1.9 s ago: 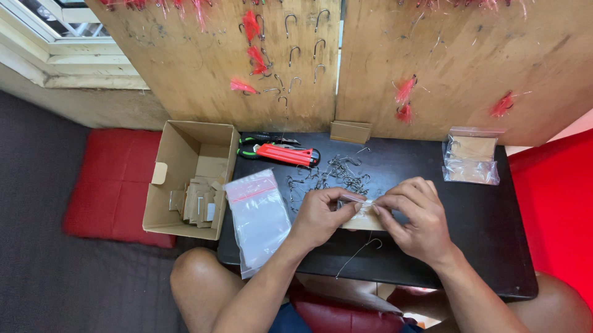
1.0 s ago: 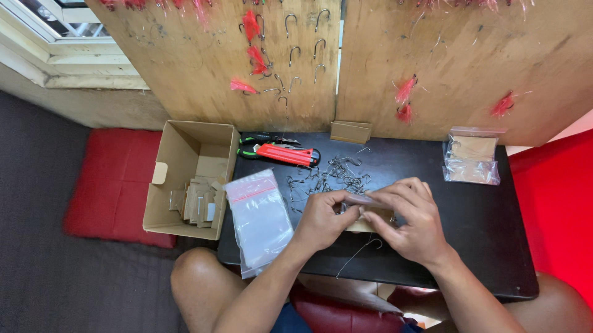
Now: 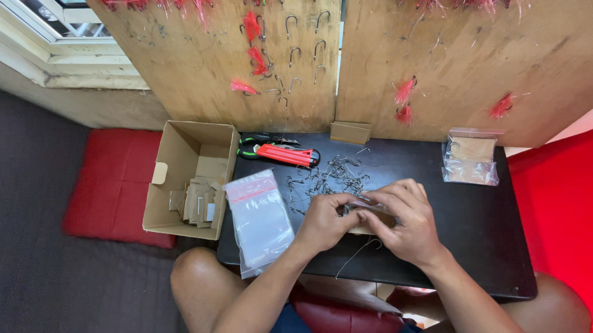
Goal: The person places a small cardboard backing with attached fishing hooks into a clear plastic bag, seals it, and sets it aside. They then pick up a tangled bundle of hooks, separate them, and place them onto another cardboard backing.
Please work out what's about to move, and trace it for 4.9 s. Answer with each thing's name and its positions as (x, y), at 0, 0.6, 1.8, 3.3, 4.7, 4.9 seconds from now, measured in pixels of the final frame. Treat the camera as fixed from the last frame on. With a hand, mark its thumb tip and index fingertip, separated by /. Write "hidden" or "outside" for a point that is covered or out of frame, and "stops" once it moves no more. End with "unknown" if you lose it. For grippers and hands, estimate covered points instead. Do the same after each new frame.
clear zip bag with cardboard hook card: (369, 216) (368, 216) (359, 208) (366, 199) (364, 193) (371, 195)
left hand: (364, 213)/(367, 206) (363, 211)/(366, 203) (347, 200)/(350, 191) (355, 199)/(354, 194) (349, 193)/(349, 182) (355, 205)/(353, 193)
right hand: (360, 209)/(362, 195) (358, 213)/(361, 198) (385, 199)/(385, 196) (380, 198)/(378, 190) (387, 190)/(396, 174) (391, 185)/(399, 173)

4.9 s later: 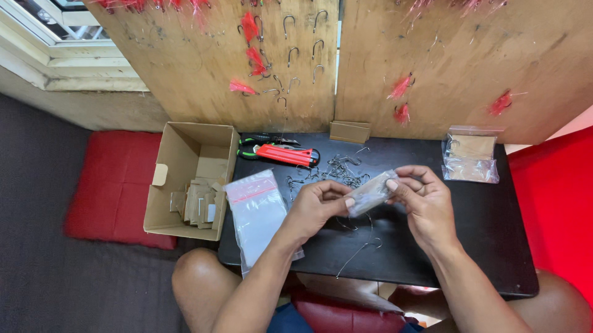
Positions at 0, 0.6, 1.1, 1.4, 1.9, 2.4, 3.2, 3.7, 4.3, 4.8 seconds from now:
clear zip bag with cardboard hook card: (371, 193) (367, 181) (373, 186) (375, 202) (370, 204) (374, 201) (387, 182) (434, 180) (478, 171) (473, 176)
left hand: (354, 203)/(353, 192) (360, 207)/(359, 198) (360, 210)/(362, 200) (367, 208)/(367, 190) (363, 202)/(362, 194) (365, 202)/(366, 194) (367, 201)/(366, 185) (407, 183)/(410, 163) (456, 172)/(452, 156) (453, 180)/(449, 155)
right hand: (391, 184)/(399, 171) (363, 161)/(368, 149) (373, 187)/(373, 174) (375, 201)/(375, 191) (379, 204)/(379, 192) (386, 200)/(386, 182) (395, 189)/(398, 181) (448, 180)/(455, 170) (489, 173)/(501, 169) (477, 180)/(489, 173)

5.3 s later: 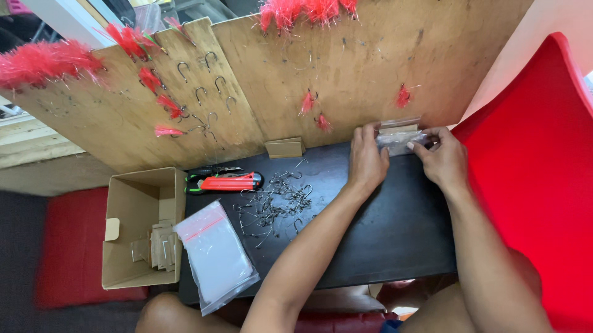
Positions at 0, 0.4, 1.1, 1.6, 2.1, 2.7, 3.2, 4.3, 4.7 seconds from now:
clear zip bag with cardboard hook card: (400, 142) (400, 145) (399, 151) (398, 159) (379, 153) (394, 158) stops
tangled bundle of fishing hooks: (278, 200) (278, 200) (278, 200) (278, 200) (278, 200) (278, 200) (292, 186) (298, 193) (317, 191)
fishing hook with wire leader: (306, 260) (306, 260) (306, 260) (306, 260) (306, 260) (306, 260) (342, 234) (346, 238) (347, 239)
left hand: (386, 150)/(379, 123) (388, 156)/(376, 130) (391, 167)/(375, 131) (386, 176)/(367, 133) (265, 207)/(264, 198) (278, 224)/(280, 214) (294, 228)/(292, 202) (299, 222)/(297, 208) (316, 200)/(315, 184)
right hand: (413, 147)/(424, 134) (411, 153)/(424, 133) (412, 162)/(427, 130) (404, 168)/(422, 130) (374, 169)/(389, 133) (314, 215)/(315, 204) (328, 194)/(324, 192) (345, 208)/(345, 197) (331, 191)/(336, 190)

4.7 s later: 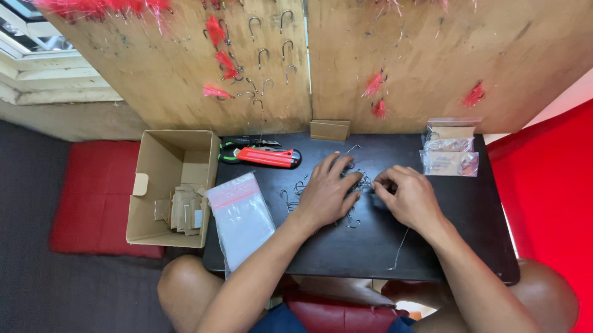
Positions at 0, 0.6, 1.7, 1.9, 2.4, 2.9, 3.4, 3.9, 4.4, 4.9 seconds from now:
tangled bundle of fishing hooks: (358, 183) (356, 185) (358, 189) (357, 191) (358, 196) (358, 196) (358, 192) (350, 189) stops
fishing hook with wire leader: (404, 239) (415, 236) hidden hidden (456, 206) (456, 206) (456, 206) (456, 206) hidden hidden
left hand: (358, 193)/(358, 176) (354, 194)/(358, 184) (350, 192)/(362, 167) (353, 200)/(359, 177) (353, 202)/(355, 188) (351, 202)/(353, 189) (350, 202)/(361, 175) (339, 173)/(339, 150) (345, 180)/(344, 155) (343, 176)/(342, 152)
right hand: (373, 186)/(378, 185) (377, 187)/(380, 186) (388, 182)/(390, 181) (393, 187)/(397, 184) (379, 191)/(372, 186) (371, 196)/(376, 193) (373, 188)/(383, 194) (373, 185)/(378, 191) (373, 182)/(374, 181) (370, 185)/(374, 181)

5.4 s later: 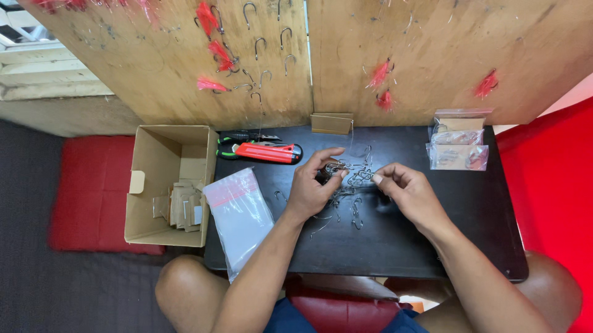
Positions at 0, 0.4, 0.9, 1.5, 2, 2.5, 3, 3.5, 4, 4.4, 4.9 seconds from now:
tangled bundle of fishing hooks: (351, 182) (352, 181) (352, 184) (351, 187) (352, 187) (350, 192) (349, 192) (351, 192) (347, 195) (350, 189) (354, 178)
fishing hook with wire leader: hidden (423, 247) (414, 245) (418, 243) (423, 240) (431, 242) (440, 245) (450, 236) (463, 224) stops
left hand: (344, 172)/(343, 149) (347, 173)/(346, 153) (346, 174)/(346, 159) (347, 172)/(348, 161) (346, 175)/(340, 144) (338, 173)/(338, 149) stops
right hand: (376, 178)/(373, 179) (378, 178)/(374, 178) (372, 180)/(369, 176) (368, 186)/(364, 182) (382, 178)/(380, 180) (390, 176)/(390, 179) (397, 172)/(395, 173) (384, 175)/(384, 158) (362, 175)/(363, 171) (368, 171)/(371, 169) (380, 165)/(380, 164)

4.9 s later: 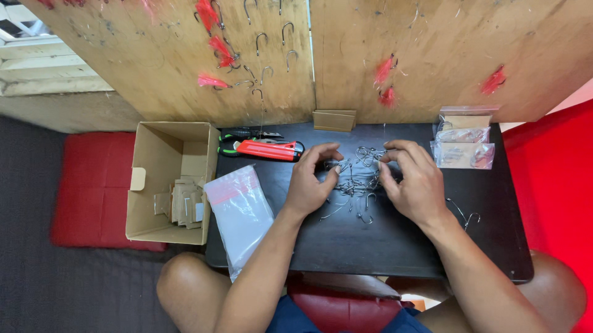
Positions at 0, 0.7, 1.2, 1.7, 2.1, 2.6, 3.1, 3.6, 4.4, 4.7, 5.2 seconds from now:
left hand: (337, 169)/(338, 146) (334, 162)/(337, 162) (333, 170)/(332, 174) (332, 163)/(330, 165) (334, 163)/(332, 159) (332, 164)/(331, 161) (327, 158)/(327, 158) (324, 157)/(323, 153) (329, 165)/(327, 167) (329, 163)/(330, 160) (328, 159)/(329, 162)
right hand: (383, 163)/(383, 162) (380, 166)/(382, 165) (378, 169)/(379, 167) stops

